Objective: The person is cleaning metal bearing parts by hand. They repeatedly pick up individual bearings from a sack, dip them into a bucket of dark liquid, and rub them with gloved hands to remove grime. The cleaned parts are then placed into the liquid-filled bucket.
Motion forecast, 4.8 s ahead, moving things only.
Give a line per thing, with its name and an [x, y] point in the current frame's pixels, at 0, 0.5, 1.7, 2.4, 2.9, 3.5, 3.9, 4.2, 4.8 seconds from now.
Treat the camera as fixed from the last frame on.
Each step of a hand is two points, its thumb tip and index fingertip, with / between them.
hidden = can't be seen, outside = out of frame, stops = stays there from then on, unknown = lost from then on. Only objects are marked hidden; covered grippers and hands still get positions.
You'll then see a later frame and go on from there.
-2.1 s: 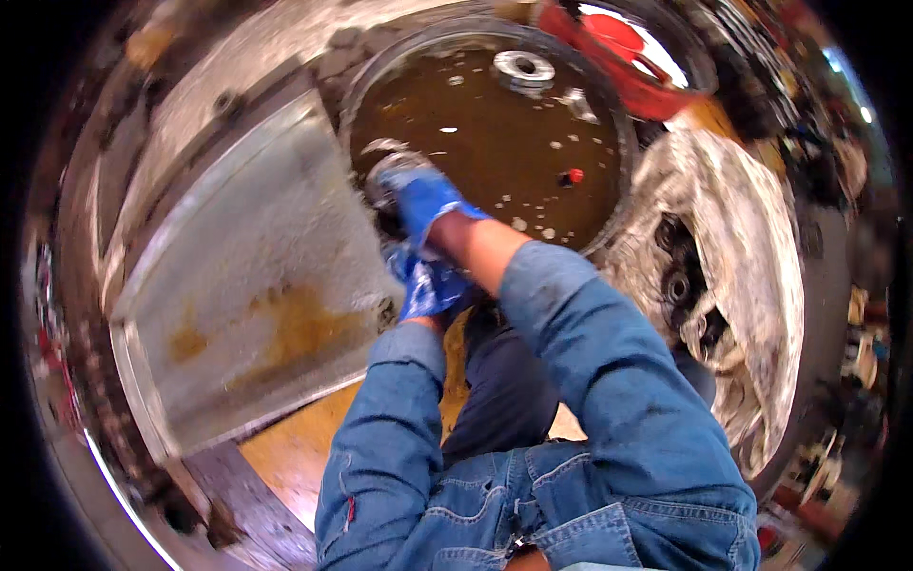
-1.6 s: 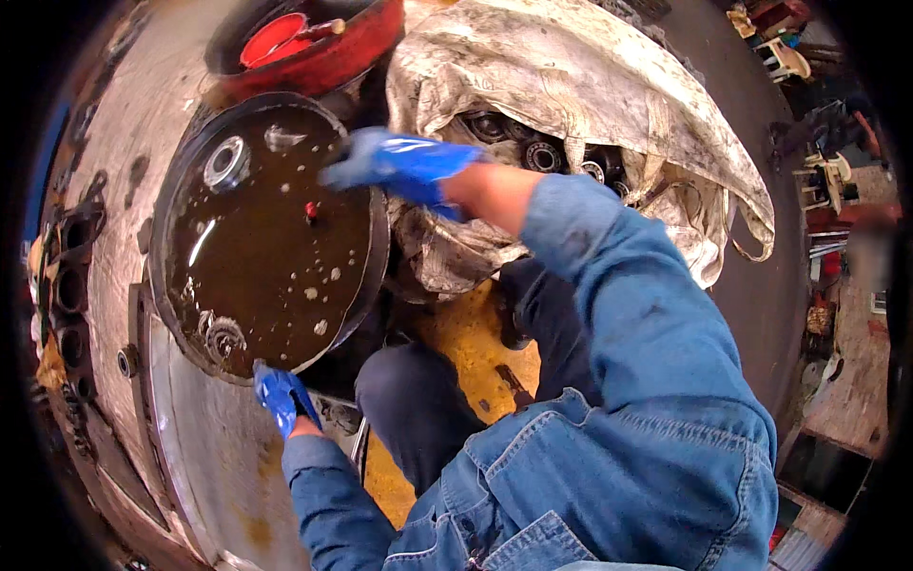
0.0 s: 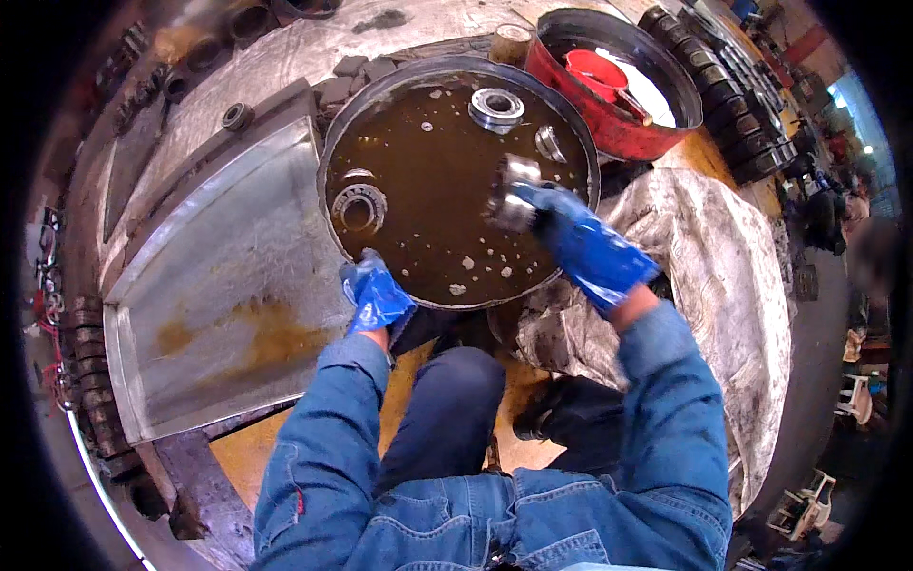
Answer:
steel roller bearing: [514, 193] [396, 148] hidden hidden hidden [429, 167] hidden hidden hidden
steel roller bearing: hidden hidden hidden [661, 366] [647, 368] [482, 168] [409, 140] [418, 142] [418, 142]
left hand: [363, 249]/[368, 264] [379, 251]/[368, 261] [349, 255]/[356, 253] [362, 266]/[363, 258] [356, 265]/[361, 251] [373, 250]/[372, 264] [371, 252]/[364, 261] [387, 265]/[380, 261] [345, 259]/[350, 256]
right hand: [527, 185]/[513, 188] [414, 132]/[406, 132] [648, 359]/[666, 358] [650, 363]/[660, 372] [664, 378]/[656, 377] [466, 186]/[474, 189] [433, 126]/[434, 120] [617, 210]/[625, 206] [626, 364]/[637, 370]

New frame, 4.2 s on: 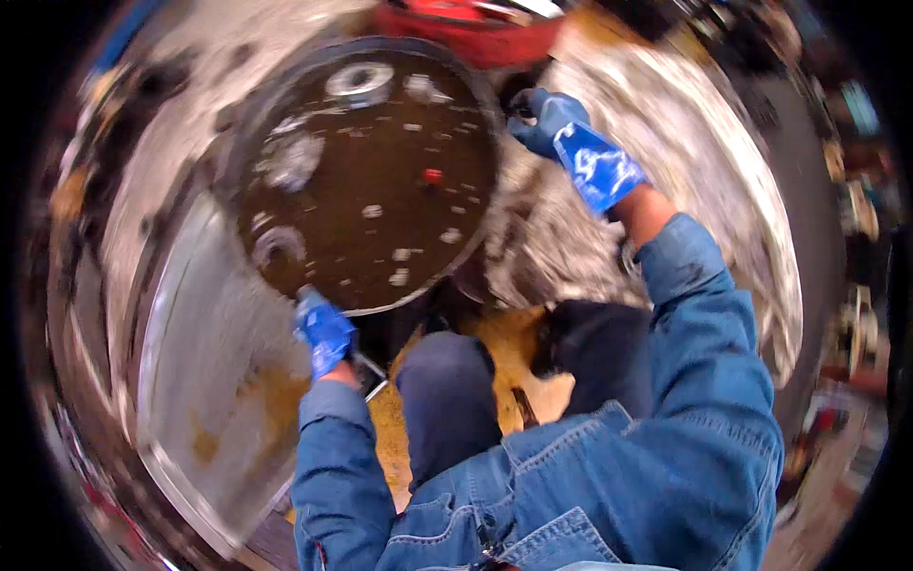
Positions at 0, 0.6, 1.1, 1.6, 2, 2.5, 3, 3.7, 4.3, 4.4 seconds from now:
steel roller bearing: hidden [628, 257] [613, 271] [507, 164] [284, 145] [263, 142] stops
shiny steel bearing: [672, 280] [672, 280] [672, 280] [672, 280] [672, 280] [672, 280] [672, 280] [675, 279] [622, 281] [609, 273]
left hand: [331, 291]/[324, 291] [287, 311]/[292, 304] [279, 307]/[289, 305] [308, 287]/[316, 291] [306, 290]/[310, 306] [317, 287]/[313, 291] [290, 310]/[291, 300] [292, 317]/[287, 309] [287, 303]/[294, 305] [284, 307]/[292, 307]
right hand: [518, 123]/[526, 114] [613, 262]/[626, 262] [618, 263]/[612, 260] [523, 150]/[503, 137] [286, 176]/[293, 150] [514, 155]/[517, 140] [613, 292]/[628, 288] [651, 275]/[659, 274] [643, 267]/[639, 265] [637, 258]/[632, 256]

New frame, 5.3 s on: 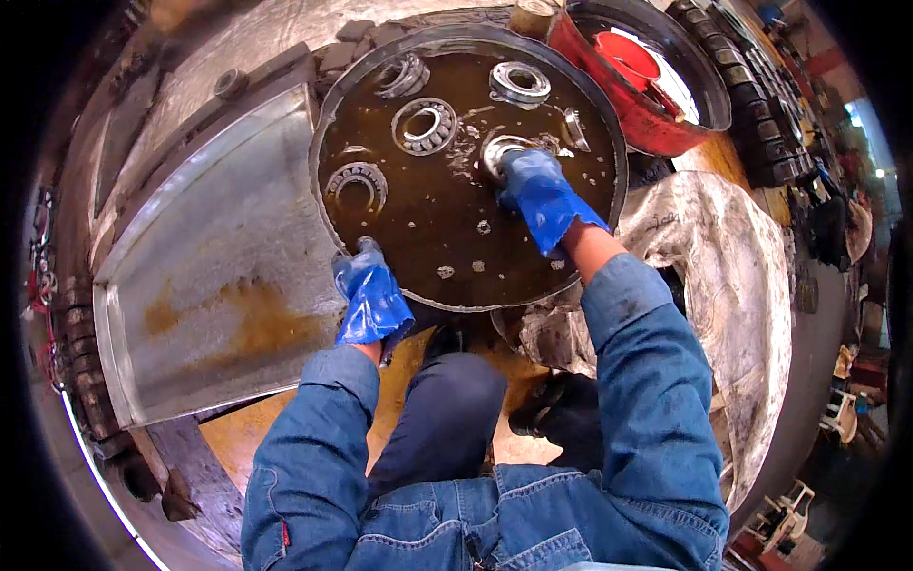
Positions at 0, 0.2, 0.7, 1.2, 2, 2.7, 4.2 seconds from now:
steel roller bearing: hidden hidden hidden [655, 308] [629, 335] [471, 98] [465, 92]
left hand: [361, 242]/[349, 253] [363, 241]/[353, 245] [368, 231]/[376, 227] [358, 254]/[362, 246] [349, 240]/[358, 243] [376, 233]/[362, 246] [344, 249]/[347, 251]
right hand: [511, 187]/[510, 169] [531, 170]/[526, 166] [647, 338]/[655, 337] [653, 305]/[670, 308] [652, 331]/[645, 322] [456, 128]/[463, 110] [637, 305]/[643, 303]

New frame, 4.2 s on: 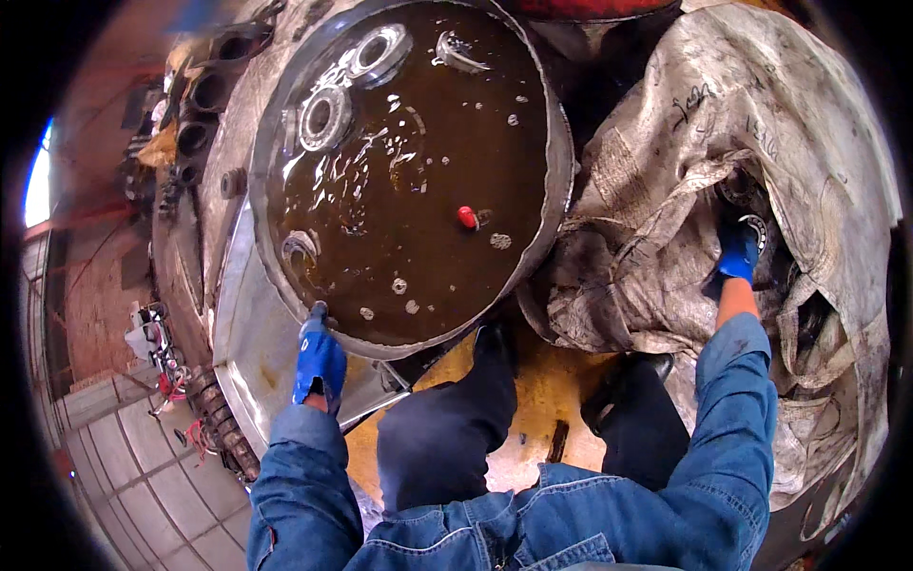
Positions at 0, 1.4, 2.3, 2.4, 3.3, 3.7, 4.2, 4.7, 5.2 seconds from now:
steel roller bearing: [752, 236] [319, 73] [315, 62] stops
large steel roller bearing: [730, 185] [730, 185] [730, 185] [730, 185] [730, 185] hidden hidden hidden [716, 228]
dirty white woven sack: [735, 236] [735, 236] [735, 236] [735, 236] [735, 236] [733, 289] [728, 271] stops
left hand: [315, 313]/[329, 307] [346, 285]/[346, 297] [321, 305]/[333, 292] [321, 313]/[331, 299] [329, 330]/[330, 310] [336, 339]/[327, 313] [320, 323]/[327, 313] [328, 327]/[329, 308] [321, 330]/[326, 305]
right hand: [719, 222]/[727, 216] [330, 85]/[331, 71] [717, 252]/[736, 242] [706, 223]/[728, 207] [703, 163]/[714, 156] [576, 133]/[584, 123] [689, 187]/[697, 186] [709, 201]/[716, 202] [729, 224]/[730, 224]

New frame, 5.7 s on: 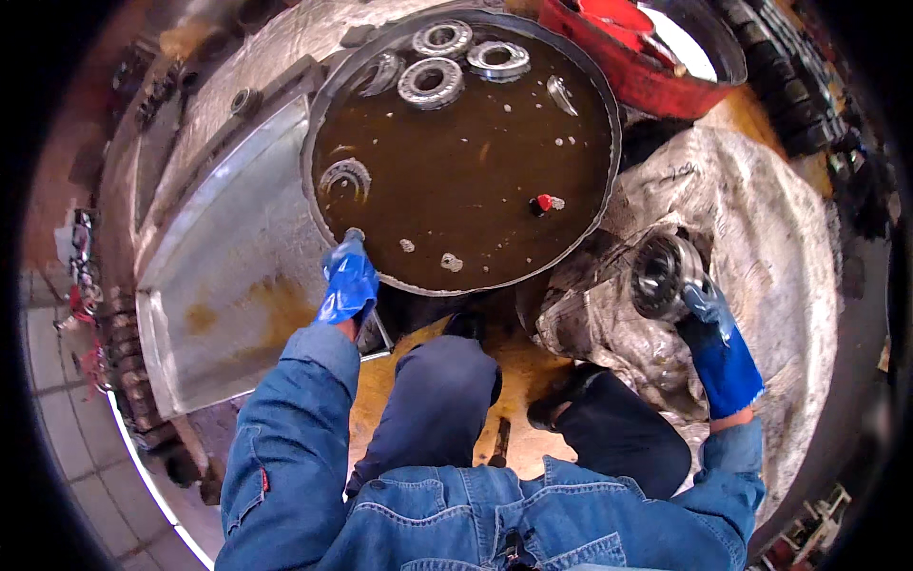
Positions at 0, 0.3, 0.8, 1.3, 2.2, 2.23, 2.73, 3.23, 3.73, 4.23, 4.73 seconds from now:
large steel roller bearing: [665, 276] [455, 153] [342, 113] [363, 111] stops
shiny steel bearing: hidden hidden hidden hidden hidden hidden [628, 299] [504, 57] [500, 52] stops
dirty white woven sack: [706, 293] [706, 293] [706, 293] [706, 293] [706, 293] [706, 293] [706, 293] [706, 293] [706, 293] [712, 306] [681, 306]
left hand: [352, 231]/[362, 245] [359, 229]/[358, 245] [369, 231]/[357, 237] [358, 224]/[372, 223] [344, 253]/[347, 239] [340, 250]/[342, 242] [358, 227]/[365, 242] [362, 233]/[346, 251] [376, 219]/[380, 230] [357, 230]/[370, 235] [350, 242]/[357, 243]
right hand: [675, 262]/[659, 262] [452, 146]/[438, 155] [328, 108]/[324, 105] [660, 280]/[660, 287] [660, 261]/[665, 261] [657, 262]/[661, 262] [626, 297]/[626, 304] [509, 72]/[522, 61] [632, 193]/[652, 182] [594, 244]/[609, 224] [606, 273]/[620, 243]

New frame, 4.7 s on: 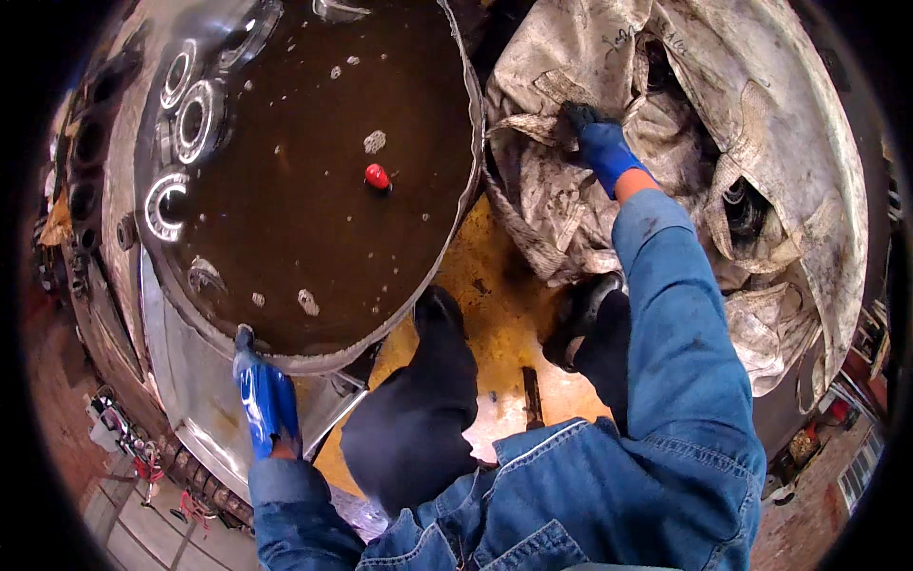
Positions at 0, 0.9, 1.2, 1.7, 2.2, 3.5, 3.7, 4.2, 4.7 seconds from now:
dirty white woven sack: [678, 164] [708, 189] [744, 124] stops
brush with red-tipped handle: [377, 177] [377, 177] [377, 177] [377, 177] [377, 177] [377, 177] [377, 177] [377, 177] [401, 137]
low brown stool: hidden hidden hidden hidden [544, 429] [584, 365] [574, 374] [584, 375] [584, 375]
left hand: [247, 334]/[261, 317] [264, 309]/[274, 296] [285, 262]/[283, 257] [303, 272]/[278, 266] [276, 277]/[274, 276] [263, 310]/[274, 307] [282, 320]/[264, 301] [223, 328]/[226, 315] [283, 236]/[293, 220]
right hand: [569, 154]/[570, 112] [521, 223]/[522, 205] [544, 246]/[558, 210] [549, 360]/[541, 330] [516, 364]/[541, 351] [541, 312]/[553, 304] [522, 305]/[533, 291] [440, 250]/[451, 190] [401, 135]/[414, 119]

